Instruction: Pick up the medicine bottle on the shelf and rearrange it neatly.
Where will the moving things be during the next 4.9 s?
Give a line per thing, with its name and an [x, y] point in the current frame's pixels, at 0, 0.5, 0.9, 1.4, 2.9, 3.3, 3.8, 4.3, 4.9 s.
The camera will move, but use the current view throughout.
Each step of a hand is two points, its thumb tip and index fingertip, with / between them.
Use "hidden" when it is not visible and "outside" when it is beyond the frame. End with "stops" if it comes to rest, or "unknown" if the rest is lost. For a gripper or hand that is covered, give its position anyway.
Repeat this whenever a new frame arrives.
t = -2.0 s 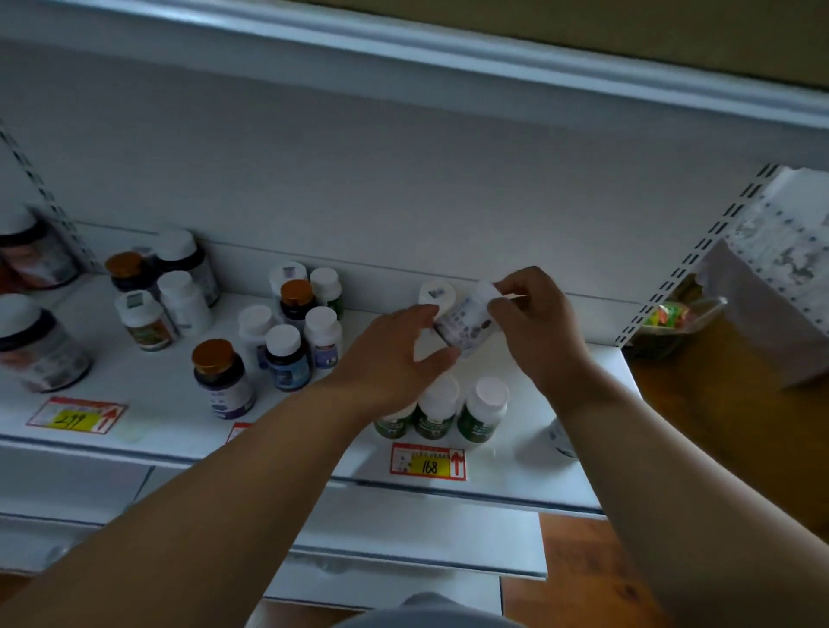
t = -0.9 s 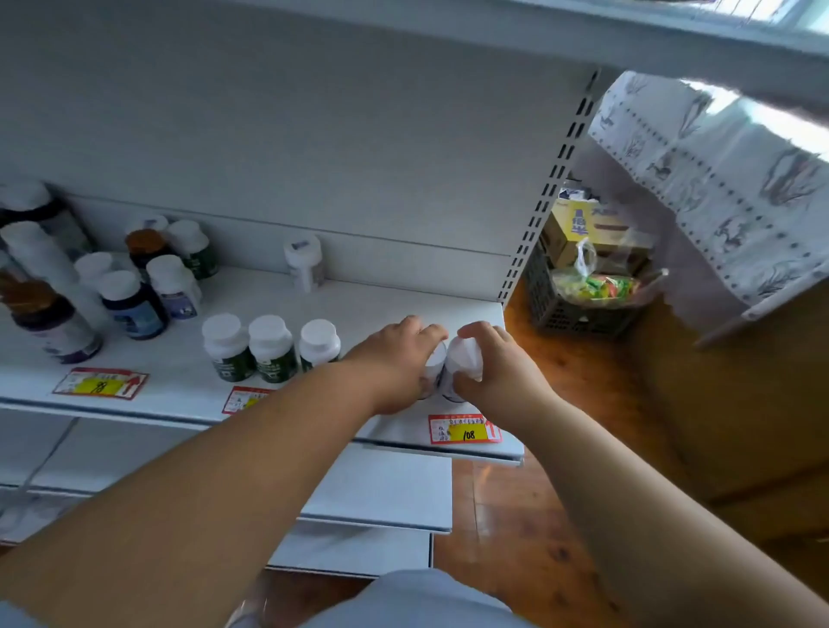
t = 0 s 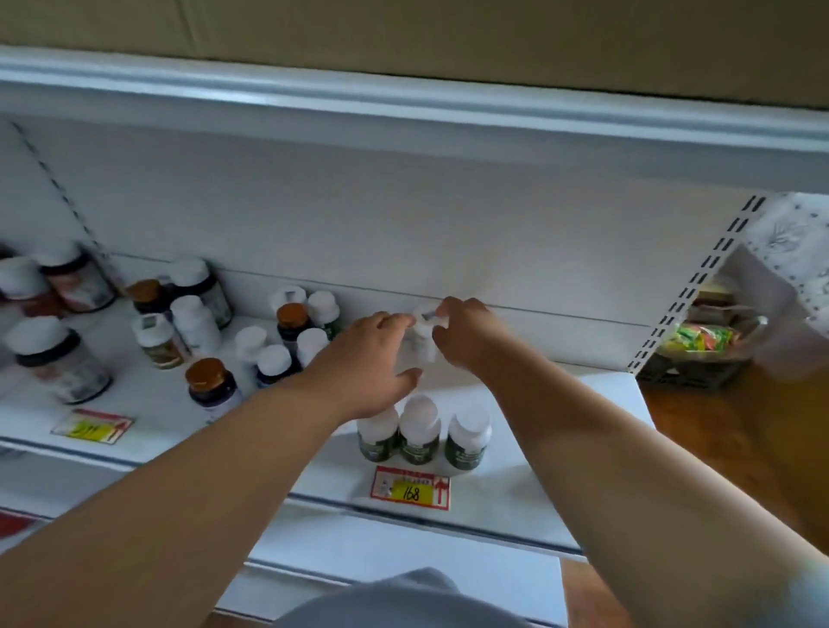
white medicine bottle with grey print: [651, 473] [618, 452] [618, 452] [662, 471] [630, 464] stops
white medicine bottle with grey print: [425, 335] [432, 321] [571, 355] [697, 445] [679, 470] stops
white bottle with blue label: [312, 346] [312, 346] [312, 346] [312, 346] [312, 346] [315, 348] [250, 354] outside outside
left hand: [423, 367]/[412, 311] [419, 335]/[418, 316] [567, 398]/[553, 331] [670, 491]/[651, 422] [283, 353]/[291, 325] [258, 352]/[265, 313] [247, 382]/[244, 346] outside outside
right hand: [438, 327]/[437, 311] [453, 311]/[451, 296] [576, 329]/[594, 318] [693, 456]/[702, 394] [321, 336]/[329, 312] [307, 331]/[318, 313] [233, 309]/[251, 308] outside outside

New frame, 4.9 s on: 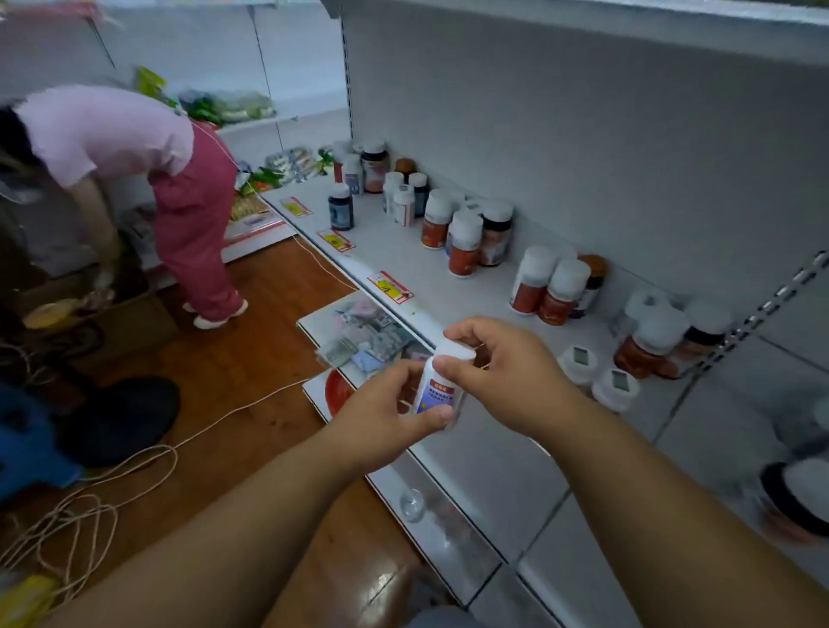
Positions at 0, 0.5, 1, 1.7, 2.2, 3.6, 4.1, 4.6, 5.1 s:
white bottle with blue label: [443, 385] [447, 271] [399, 246] stops
white bottle with blue label: hidden hidden hidden hidden hidden outside outside outside [455, 335]
left hand: [455, 405]/[441, 372] [434, 316]/[435, 296] [387, 274]/[392, 246] [374, 268]/[380, 244] [453, 351]/[480, 333] outside outside outside [474, 383]/[456, 333]
right hand: [437, 359]/[443, 339] [450, 246]/[452, 235] [396, 232]/[410, 219] [387, 230]/[410, 215] [497, 325]/[532, 306] outside outside outside [463, 311]/[469, 292]

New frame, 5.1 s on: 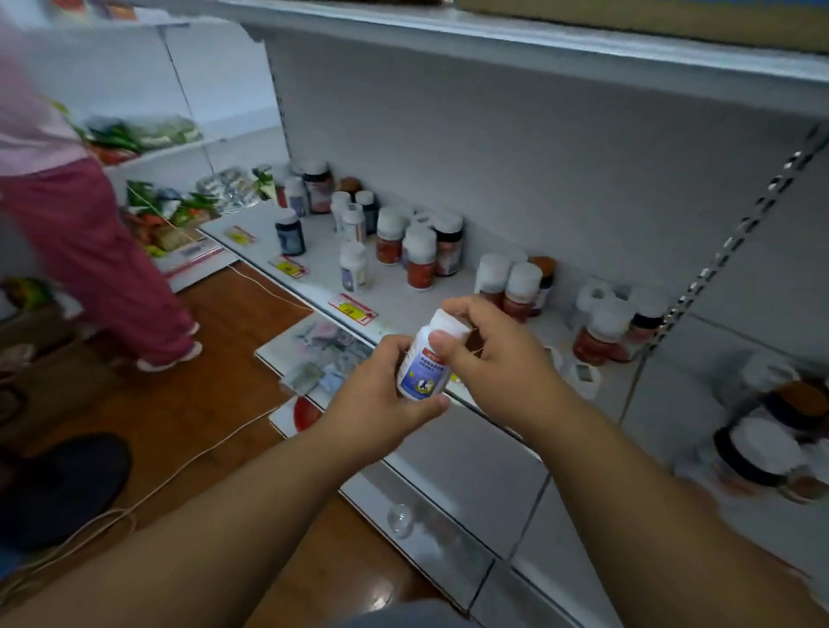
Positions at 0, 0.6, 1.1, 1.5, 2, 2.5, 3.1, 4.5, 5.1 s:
white bottle with blue label: [430, 359] [383, 284] [382, 288] [375, 280] [367, 278] stops
left hand: [454, 401]/[428, 353] [353, 286]/[343, 266] [351, 281]/[370, 258] [348, 275]/[370, 240] [478, 373]/[501, 349] [794, 515]/outside outside outside outside
right hand: [434, 332]/[436, 312] [370, 270]/[379, 252] [365, 276]/[386, 254] [361, 269]/[389, 245] [517, 369]/[546, 347] outside outside outside outside

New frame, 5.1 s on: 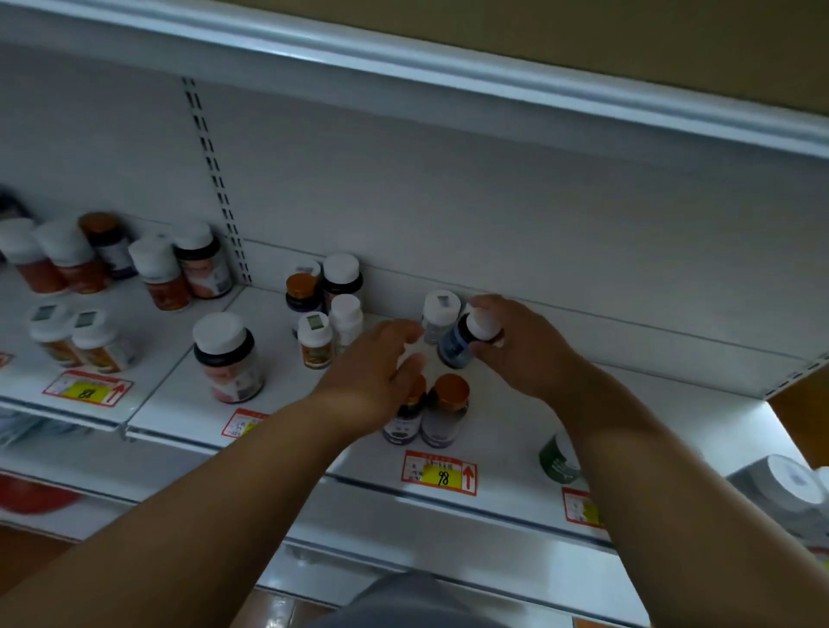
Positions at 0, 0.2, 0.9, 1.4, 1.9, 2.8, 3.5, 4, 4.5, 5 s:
dark bottle with white cap and blue label: [468, 337] [413, 310] outside outside outside hidden hidden hidden hidden hidden
white bottle with orange and green label: [316, 339] [316, 339] hidden hidden hidden hidden hidden [300, 332] [290, 318] [85, 316]
left hand: [421, 355]/[422, 329] [413, 342]/[403, 306] outside outside outside outside outside [160, 306]/[182, 278] [214, 332]/[219, 278] [80, 341]/[105, 305]
right hand: [470, 344]/[471, 300] [424, 304]/[420, 265] outside outside outside outside outside [296, 325]/[307, 307] [275, 294]/[307, 274] [68, 282]/[71, 273]

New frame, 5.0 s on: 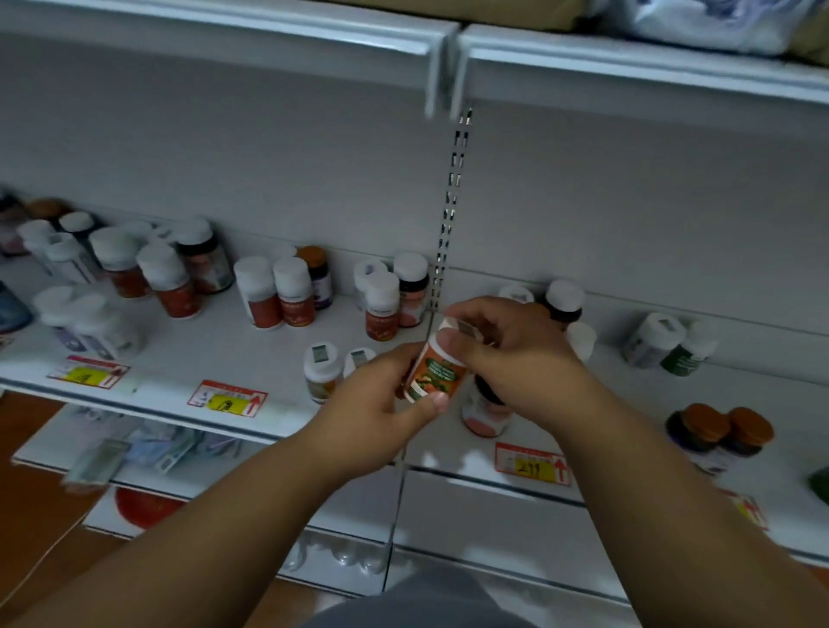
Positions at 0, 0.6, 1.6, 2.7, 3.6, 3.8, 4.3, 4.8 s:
white bottle with blue label: [104, 326] [104, 326] [104, 326] [104, 326] [95, 323] [104, 326] [52, 304] [3, 312]
white bottle with orange and green label: [440, 364] [392, 388] stops
white bottle with blue label: [579, 342] [579, 342] [578, 351] [250, 386] [123, 330] [115, 326] [68, 314] [50, 321]
left hand: [448, 391]/[452, 352] [362, 391]/[376, 341] [550, 385]/[536, 338] [252, 429]/[254, 380] [72, 327]/[82, 277] [90, 341]/[113, 301] [78, 330]/[106, 283] [310, 412]/[326, 361]
right hand: [437, 333]/[440, 324] [379, 386]/[392, 346] [596, 335]/[592, 313] [235, 368]/[247, 345] [127, 328]/[129, 299] [121, 330]/[131, 297] [102, 320]/[128, 279] [362, 360]/[380, 336]

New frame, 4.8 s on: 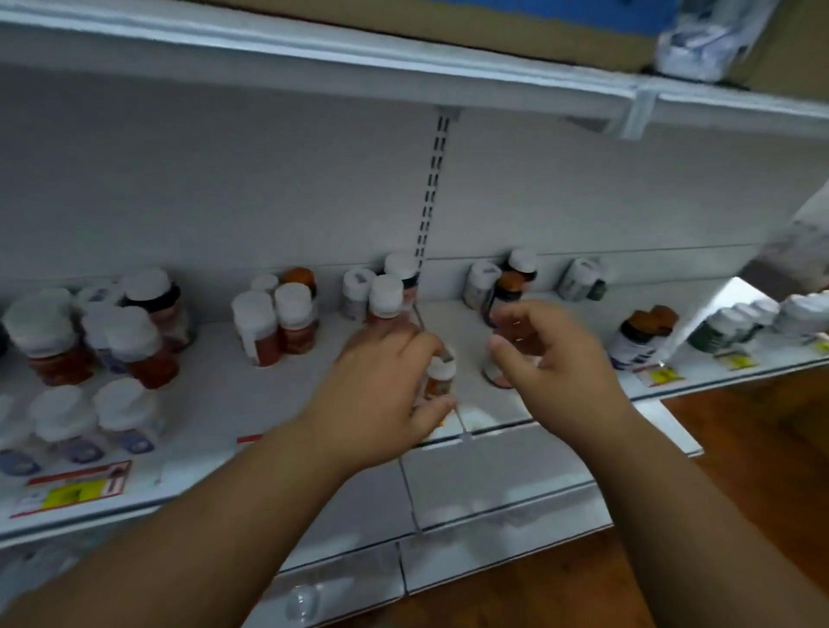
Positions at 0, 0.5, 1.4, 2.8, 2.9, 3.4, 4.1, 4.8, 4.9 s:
white medicine bottle with grey print: [578, 278] [578, 278] [576, 290] outside outside [821, 270] [756, 294] hidden hidden
left hand: [453, 401]/[436, 357] [609, 344]/[592, 313] [620, 299]/[610, 282] outside outside outside outside/[820, 302] [737, 307]/[728, 288] [718, 298]/[706, 282]
right hand: [487, 341]/[489, 318] [636, 303]/[635, 287] [599, 284]/[581, 266] outside outside outside [783, 290]/[778, 284] [690, 273]/[670, 260] [653, 270]/[633, 249]

